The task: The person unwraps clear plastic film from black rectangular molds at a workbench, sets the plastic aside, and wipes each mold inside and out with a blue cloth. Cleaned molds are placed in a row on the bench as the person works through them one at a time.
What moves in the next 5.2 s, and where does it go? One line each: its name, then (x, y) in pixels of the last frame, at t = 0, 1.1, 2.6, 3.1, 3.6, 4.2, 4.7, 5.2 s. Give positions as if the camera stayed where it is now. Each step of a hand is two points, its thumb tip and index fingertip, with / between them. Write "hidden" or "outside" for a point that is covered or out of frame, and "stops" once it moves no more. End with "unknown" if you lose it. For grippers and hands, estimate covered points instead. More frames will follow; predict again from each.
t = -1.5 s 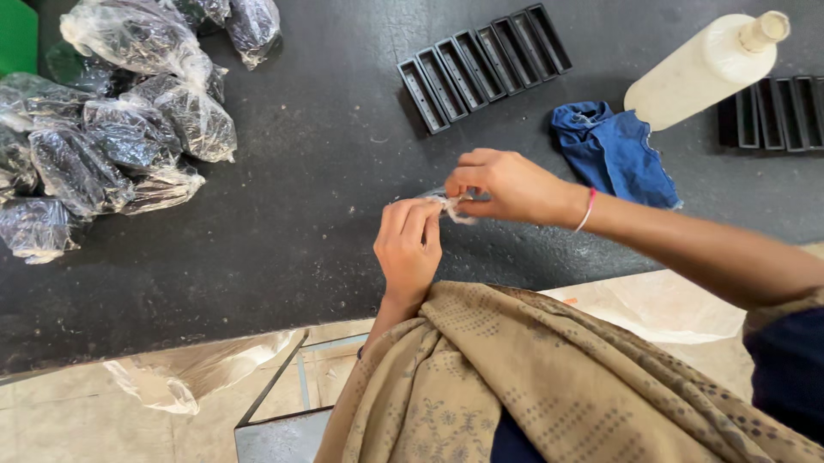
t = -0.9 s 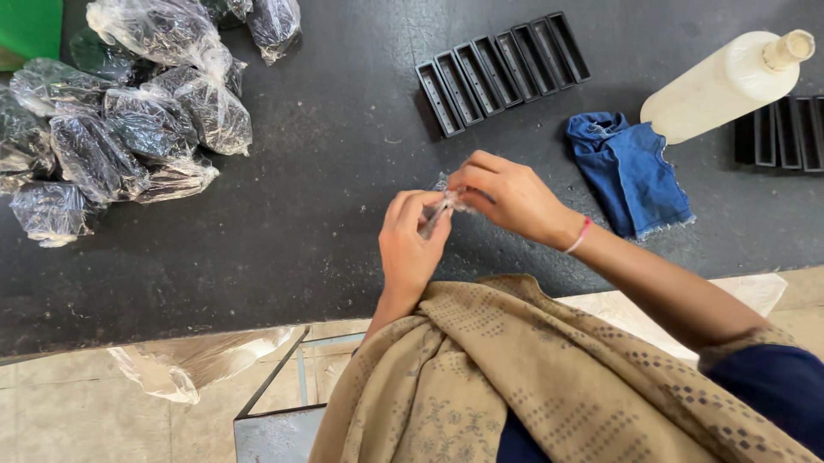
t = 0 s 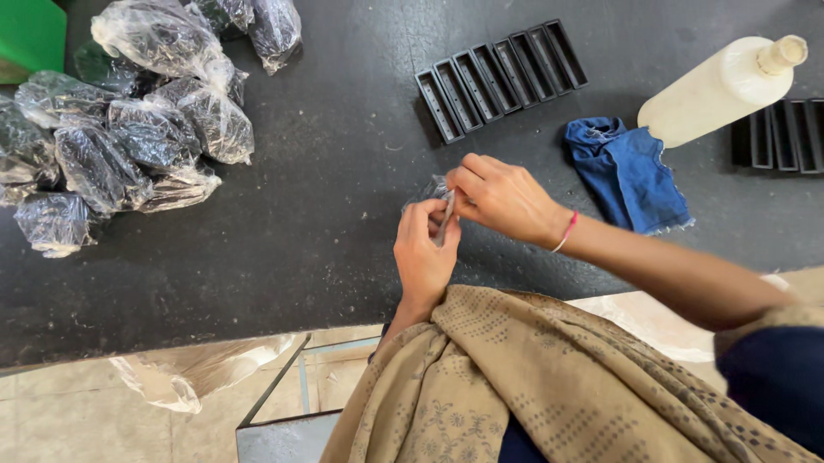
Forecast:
clear plastic bag: (438, 203) (450, 206) (433, 213) (415, 222) (429, 207) (412, 229) (420, 213) (446, 210)
left hand: (455, 218)/(444, 205) (456, 216)/(451, 208) (412, 204)/(402, 188) (369, 181)/(371, 178) (417, 176)/(407, 170) (437, 211)/(431, 207) (383, 191)/(380, 188) (453, 202)/(447, 196)
right hand: (456, 201)/(455, 185) (474, 203)/(465, 193) (456, 196)/(459, 183) (470, 188)/(464, 205) (482, 206)/(482, 201) (447, 215)/(446, 214) (471, 197)/(475, 197) (470, 199)/(459, 183)

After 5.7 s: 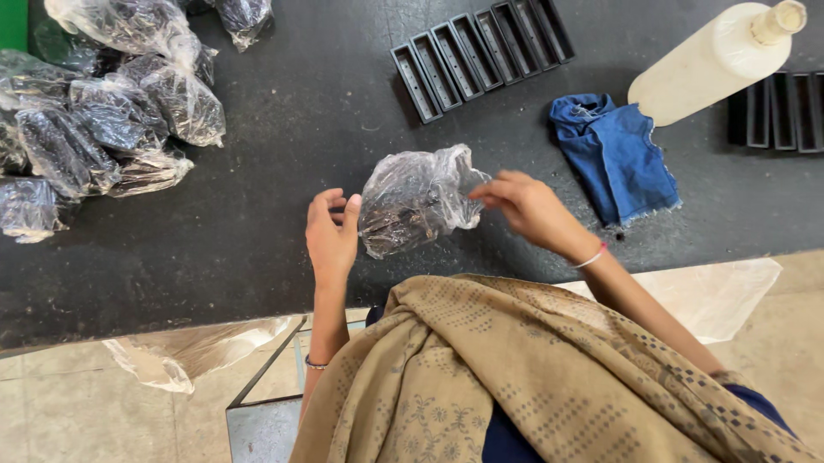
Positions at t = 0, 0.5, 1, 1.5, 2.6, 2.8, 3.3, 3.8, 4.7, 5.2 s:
clear plastic bag: (416, 201) (411, 201) (353, 196) (310, 166) (296, 177) (296, 177) (296, 177) (307, 179) (692, 230) hidden
black rectangular mold: hidden hidden (434, 209) (421, 170) (395, 129) (394, 100) (398, 93) stops
black rectangular mold: hidden hidden (434, 189) (432, 158) (333, 168) (336, 170) (345, 164) (380, 106) (384, 122) (341, 121)
left hand: (356, 197)/(339, 191) (364, 195)/(359, 201) (277, 189)/(279, 187) (379, 168)/(367, 139) (316, 172)/(324, 168) (316, 173)/(313, 157) (328, 175)/(327, 158) (336, 188)/(285, 148) (423, 172)/(396, 133) (339, 164)/(343, 158)
right hand: (487, 202)/(475, 196) (441, 229)/(414, 191) (457, 227)/(439, 173) (433, 185)/(444, 159) (407, 160)/(401, 134) (390, 109)/(387, 94) (337, 192)/(342, 137) (371, 143)/(378, 104) (716, 225)/(713, 228) (679, 247)/(726, 256)

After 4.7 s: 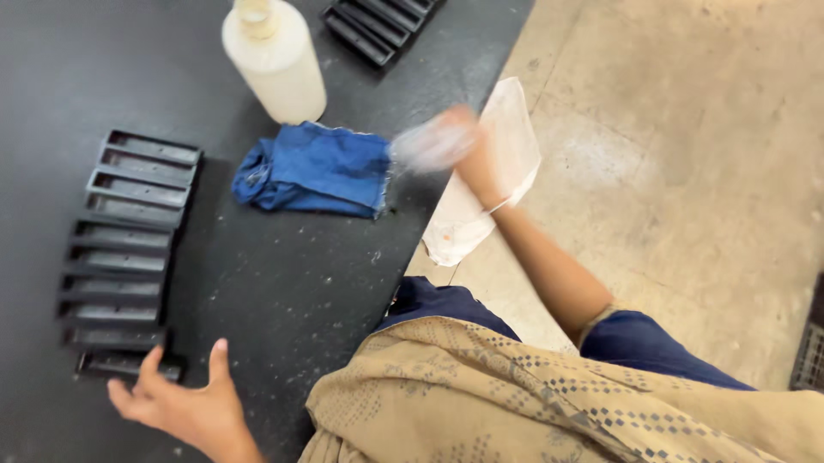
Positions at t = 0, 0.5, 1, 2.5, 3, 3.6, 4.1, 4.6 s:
black rectangular mold: (129, 367) (110, 389) (102, 371) (94, 349) stops
clear plastic bag: outside outside outside outside outside (190, 416) (186, 418) (192, 410)
left hand: (222, 337)/(158, 348) (164, 404)/(157, 401) (167, 354)/(152, 351) outside outside (215, 405)/(157, 419) (193, 408)/(182, 410) (183, 409)/(174, 414)
right hand: (436, 126)/(439, 128) (460, 130)/(489, 101) (436, 197)/(439, 169) (332, 146)/(329, 131) (271, 187)/(265, 185) (213, 391)/(188, 385) (192, 389)/(188, 386) (185, 336)/(175, 336)

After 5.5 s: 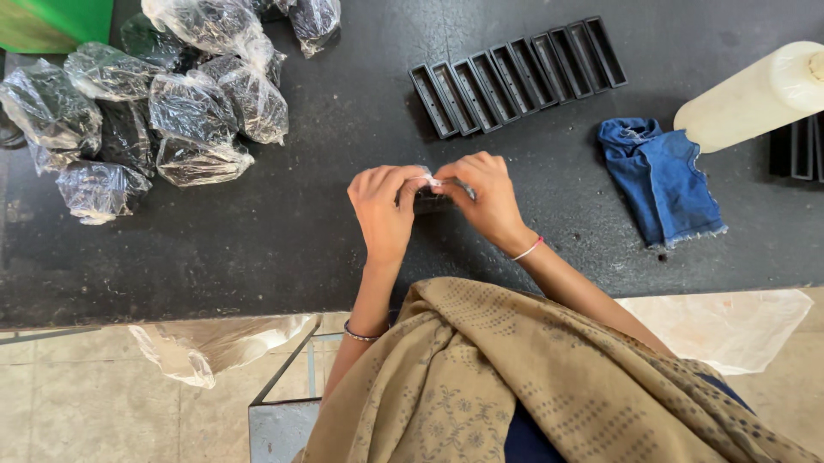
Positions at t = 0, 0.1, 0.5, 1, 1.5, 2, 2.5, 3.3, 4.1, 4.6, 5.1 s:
clear plastic bag: (433, 193) (431, 190) (435, 189) (438, 205) (435, 201) (442, 192) (451, 200) (444, 208) (448, 208) (452, 202) (420, 205)
black rectangular mold: hidden hidden hidden hidden hidden hidden hidden (462, 199) (624, 42) stops
left hand: (421, 179)/(418, 177) (413, 174)/(407, 170) (422, 174)/(413, 168) (409, 146)/(415, 140) (422, 173)/(403, 170) (408, 179)/(403, 186) (449, 175)/(443, 178) (404, 190)/(401, 179) (402, 187)/(398, 181) (400, 180)/(397, 181) (365, 196)/(369, 192)
right hand: (442, 189)/(446, 182) (445, 182)/(447, 177) (457, 176)/(457, 165) (453, 191)/(434, 174) (444, 178)/(443, 173) (499, 157)/(502, 146) (447, 188)/(453, 177) (464, 213)/(469, 192) (622, 46)/(643, 49) (499, 190)/(487, 187) (443, 207)/(444, 178)

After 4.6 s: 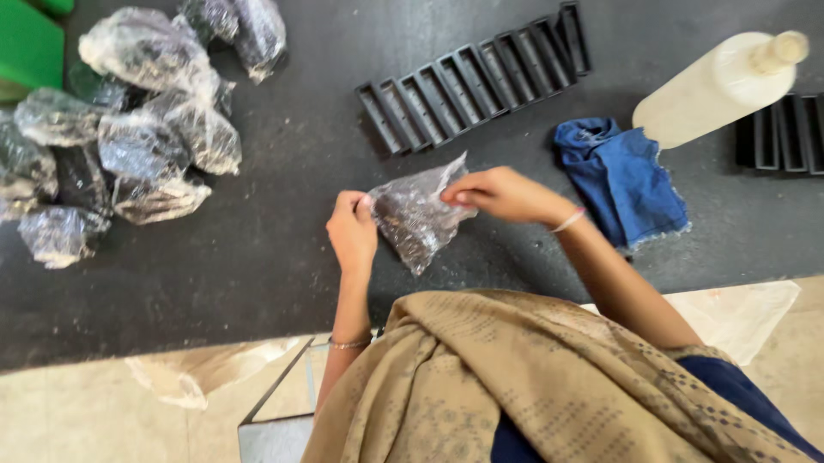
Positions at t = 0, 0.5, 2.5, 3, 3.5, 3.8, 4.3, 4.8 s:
clear plastic bag: (417, 215) (387, 219) (785, 354) hidden hidden hidden hidden hidden
black rectangular mold: (408, 237) (391, 238) (362, 127) stops
clear plastic bag of black molds: (143, 144) (143, 144) hidden (296, 169) (424, 217) (405, 207) (395, 213) (410, 213)
left hand: (365, 196)/(362, 197) (334, 213)/(339, 209) unknown
right hand: (461, 201)/(451, 197) (405, 222)/(406, 192) (798, 368)/(799, 351) (617, 331)/(615, 336) (730, 284)/(713, 293) (539, 217)/(533, 205) (415, 218)/(416, 213) (446, 208)/(446, 208)

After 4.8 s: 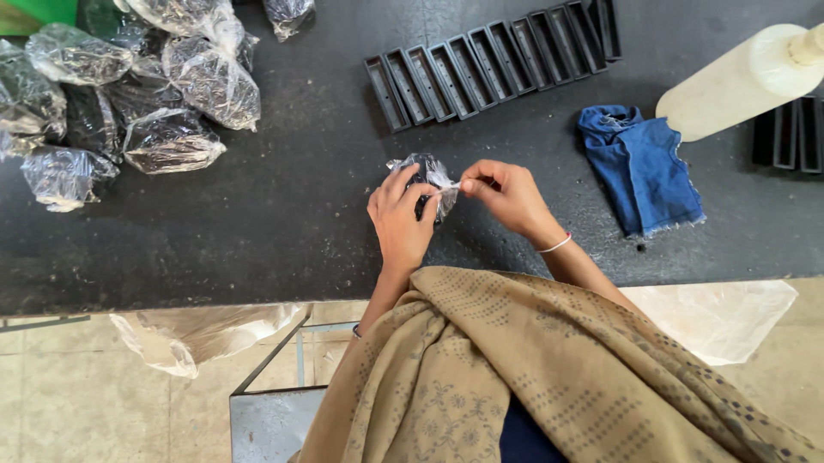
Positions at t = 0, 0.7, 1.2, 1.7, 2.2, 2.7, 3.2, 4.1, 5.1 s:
clear plastic bag of black molds: (426, 186) (430, 185) (433, 186) (436, 186) (425, 190) (397, 185) (407, 180) (429, 195) (430, 177)
left hand: (438, 198)/(430, 193) (445, 192)/(440, 185) (442, 193)/(438, 189) (444, 193)/(438, 187) (415, 188)/(408, 186) (374, 176)/(373, 174) (436, 193)/(427, 178) (430, 148)/(425, 146) (409, 221)/(395, 177)
right hand: (464, 184)/(462, 185) (460, 191)/(455, 180) (466, 173)/(459, 174) (467, 172)/(460, 169) (455, 177)/(452, 169) (431, 204)/(424, 196) (472, 180)/(472, 173) (468, 243)/(446, 229) (442, 199)/(429, 185)

